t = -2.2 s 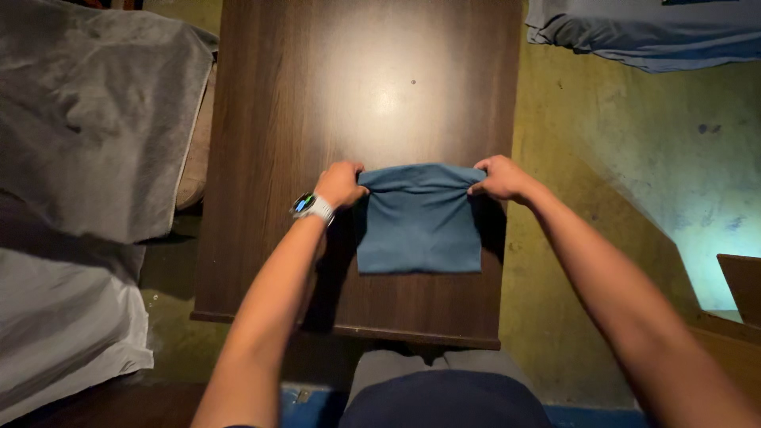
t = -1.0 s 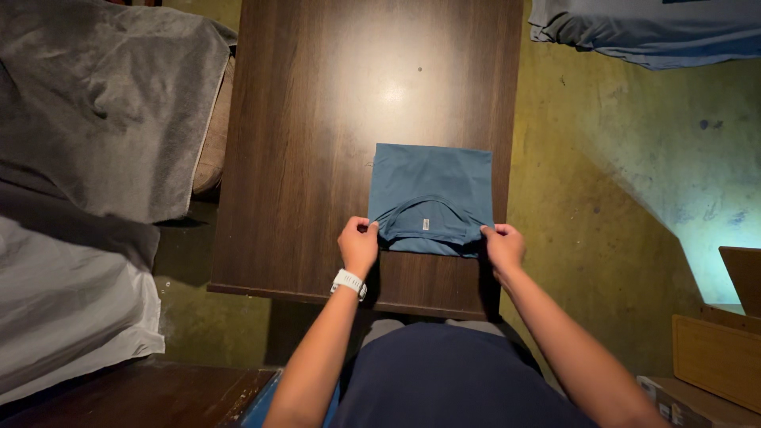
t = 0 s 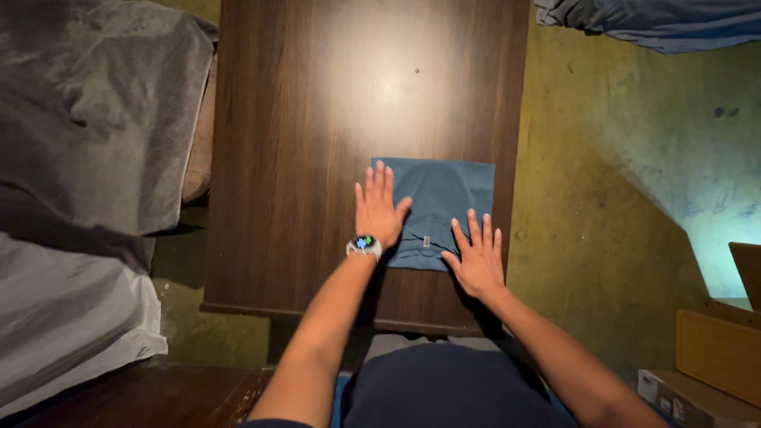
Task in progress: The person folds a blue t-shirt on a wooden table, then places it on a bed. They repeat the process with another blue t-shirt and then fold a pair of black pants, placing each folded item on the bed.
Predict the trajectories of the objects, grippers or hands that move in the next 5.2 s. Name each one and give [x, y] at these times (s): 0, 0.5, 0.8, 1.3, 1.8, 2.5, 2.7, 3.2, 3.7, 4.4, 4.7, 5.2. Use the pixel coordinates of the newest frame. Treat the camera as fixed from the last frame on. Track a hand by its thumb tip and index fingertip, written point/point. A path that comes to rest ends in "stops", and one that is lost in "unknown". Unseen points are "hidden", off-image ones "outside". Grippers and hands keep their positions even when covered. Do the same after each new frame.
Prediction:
teal-blue t-shirt: [433, 212] [423, 210] [418, 206] [441, 214] [413, 216] [478, 275] [549, 303] outside outside outside outside outside
left hand: [409, 198]/[387, 167] [375, 227]/[348, 211] [375, 243]/[361, 236] [402, 161]/[399, 140] [384, 248]/[365, 255] [432, 287]/[434, 273] [487, 291]/[487, 266] outside outside outside outside outside
right hand: [442, 252]/[455, 218] [454, 184]/[467, 149] [453, 170]/[460, 161] [448, 290]/[452, 296] [451, 188]/[469, 178] [530, 254]/[516, 250] [618, 272]/[591, 262] outside outside outside outside outside

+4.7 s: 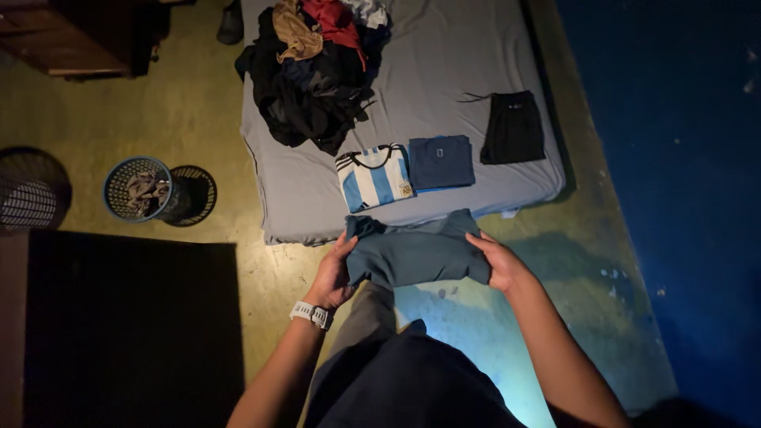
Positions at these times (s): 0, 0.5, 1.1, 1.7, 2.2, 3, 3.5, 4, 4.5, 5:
teal-blue t-shirt: [415, 252] [403, 215] [394, 152] [389, 158] [357, 153] stops
black pants: [319, 121] [319, 121] [319, 121] [319, 121] [319, 121] [319, 121] [319, 121] [319, 121] [337, 59] [290, 18]
left hand: [354, 239]/[361, 225] [357, 218]/[361, 210] [368, 176]/[357, 173] [357, 193]/[344, 179] [363, 254]/[345, 239] [228, 146]/[217, 132] [247, 119]/[241, 109] [298, 95]/[300, 91] [330, 80]/[332, 77] [329, 31]/[335, 31]
right hand: [469, 235]/[459, 230] [446, 207]/[439, 203] [422, 174]/[438, 158] [431, 193]/[444, 172] [423, 246]/[430, 223] [320, 119]/[324, 96] [321, 97]/[321, 86] [381, 147]/[388, 144] [348, 214]/[359, 209] [345, 180]/[359, 167]

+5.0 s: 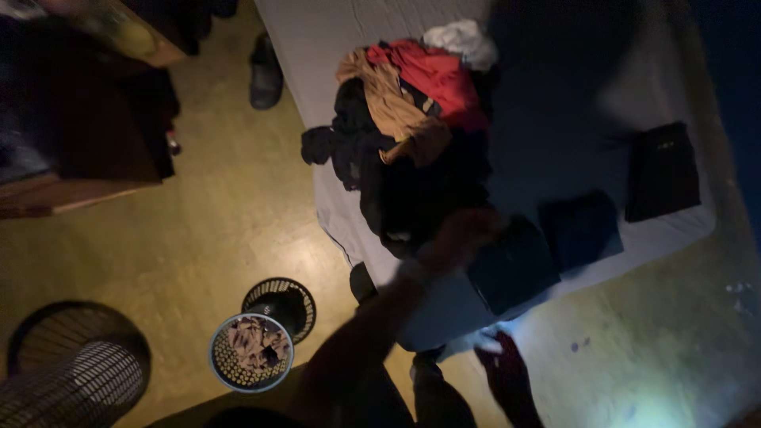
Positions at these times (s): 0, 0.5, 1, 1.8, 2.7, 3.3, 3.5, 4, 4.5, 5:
black pants: [434, 202] [639, 262] outside outside outside outside outside outside outside outside
left hand: [489, 208]/[488, 199] [526, 383]/[536, 359] [397, 276]/[327, 219] outside outside outside unknown
right hand: [485, 353]/[496, 330] [738, 259]/[665, 165] unknown

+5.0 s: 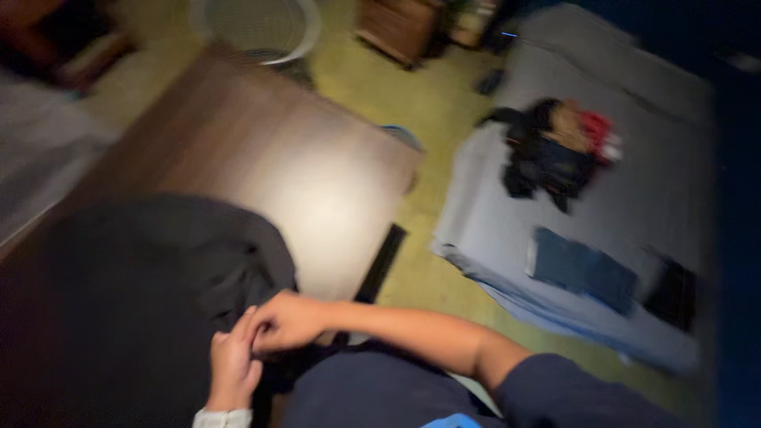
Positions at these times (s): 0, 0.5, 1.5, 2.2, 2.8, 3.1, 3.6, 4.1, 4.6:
black pants: [167, 285] [185, 348] [255, 309] [250, 323] [98, 264] outside [206, 249] [225, 256] [237, 260]
left hand: [254, 309]/[262, 311] outside outside outside outside outside outside outside outside
right hand: [265, 341]/[255, 331] [238, 254]/[260, 223] [341, 212]/[349, 199] [329, 237]/[324, 233] [225, 73]/[235, 71] outside [321, 195]/[327, 195] [344, 171]/[338, 170] [360, 172]/[357, 165]

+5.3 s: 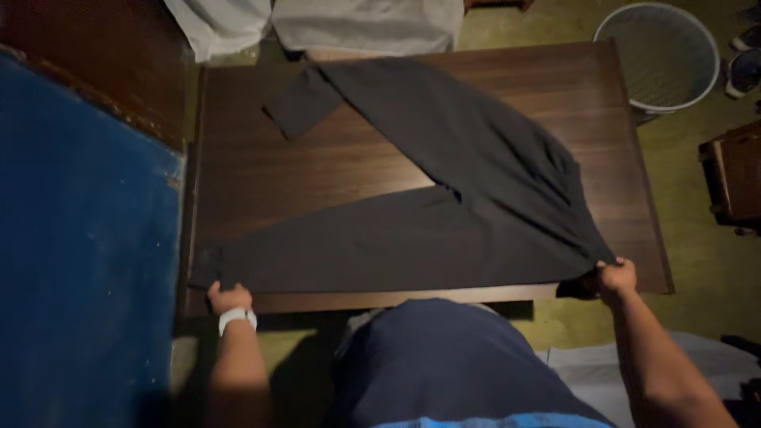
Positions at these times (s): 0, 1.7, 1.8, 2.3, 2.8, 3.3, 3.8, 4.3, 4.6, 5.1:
black pants: [466, 193] [421, 178] [421, 178] [421, 181] [421, 181] [421, 181] [422, 187] [419, 199] [426, 199] [413, 263]
left hand: [236, 280]/[210, 279] [215, 119]/[214, 109] [252, 125]/[246, 113] [239, 157]/[220, 141] [258, 259]/[239, 273] [260, 240]/[224, 245] [273, 177]/[266, 183] [263, 126]/[262, 136] [226, 174]/[226, 179] [248, 280]/[212, 280]

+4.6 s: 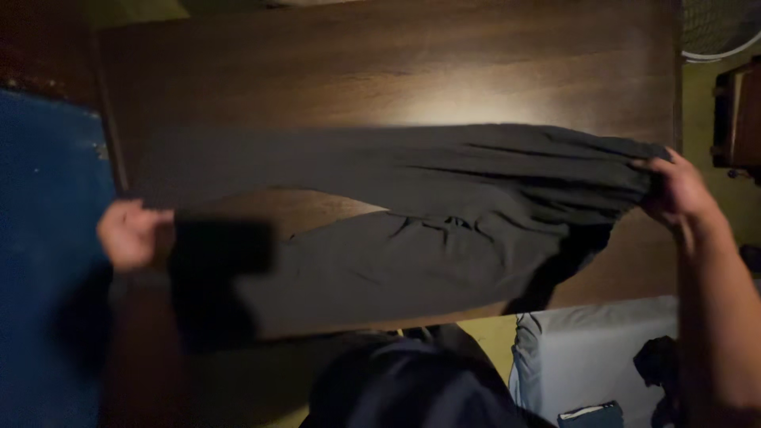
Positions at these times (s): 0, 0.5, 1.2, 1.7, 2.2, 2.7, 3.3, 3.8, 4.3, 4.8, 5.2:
black pants: [410, 208] [395, 272] [455, 172] [419, 158] [405, 178] [405, 210] [402, 210] [396, 202] [405, 216] stops
left hand: [138, 193]/[141, 193] [202, 310]/[156, 314] [107, 173]/[56, 159] [171, 202]/[123, 203] [236, 211]/[201, 197] [226, 276]/[198, 262] [172, 183]/[134, 173] [42, 49]/[6, 31] [215, 139]/[176, 103] [210, 144]/[165, 105] [224, 275]/[174, 276]
right hand: [644, 165]/[642, 155] [611, 274]/[610, 256] [741, 199]/[751, 190] [629, 248]/[633, 237] [592, 246]/[604, 241] [585, 263]/[605, 258] [538, 167]/[581, 167] [552, 162]/[580, 159] [556, 161]/[584, 155] [423, 242]/[448, 196] [539, 278]/[588, 287]

